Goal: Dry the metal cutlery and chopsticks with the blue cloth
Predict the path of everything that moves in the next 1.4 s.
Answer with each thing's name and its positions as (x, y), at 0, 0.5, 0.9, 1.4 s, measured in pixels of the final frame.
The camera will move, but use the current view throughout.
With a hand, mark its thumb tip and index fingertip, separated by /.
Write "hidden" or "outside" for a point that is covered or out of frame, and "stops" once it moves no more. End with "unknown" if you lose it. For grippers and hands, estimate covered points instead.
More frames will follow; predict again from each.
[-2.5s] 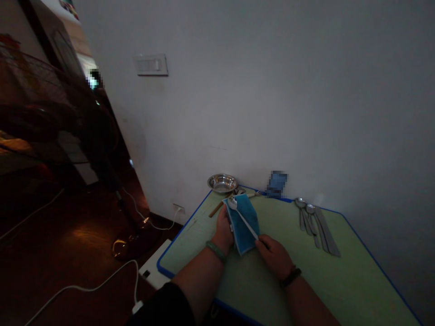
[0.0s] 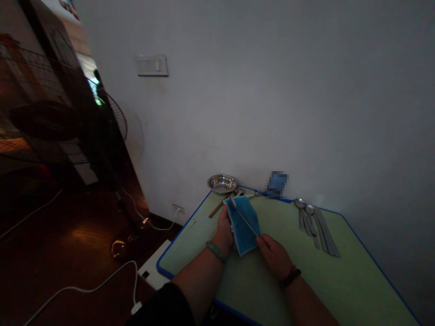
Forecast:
long-handled metal spoon: (247, 223) (249, 218) (259, 216) (252, 223)
right hand: (258, 238)/(258, 247) (262, 234)/(260, 242) (278, 226)/(273, 235) (272, 232)/(268, 226)

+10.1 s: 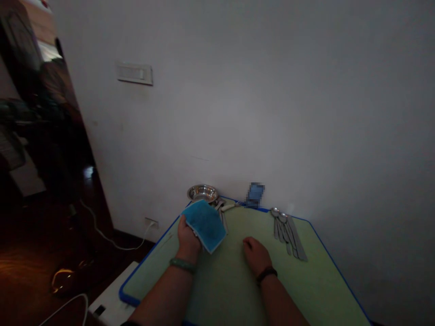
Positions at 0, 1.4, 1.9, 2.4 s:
blue cloth: (205, 225) (211, 231) (213, 233) (215, 235)
small metal fork: (223, 216) (222, 206) (232, 208) (239, 224)
left hand: (188, 214)/(200, 208) (201, 211)/(214, 212) unknown
right hand: (247, 243)/(243, 244) (221, 217)/(223, 206) (225, 218)/(225, 218) (240, 230)/(239, 225)

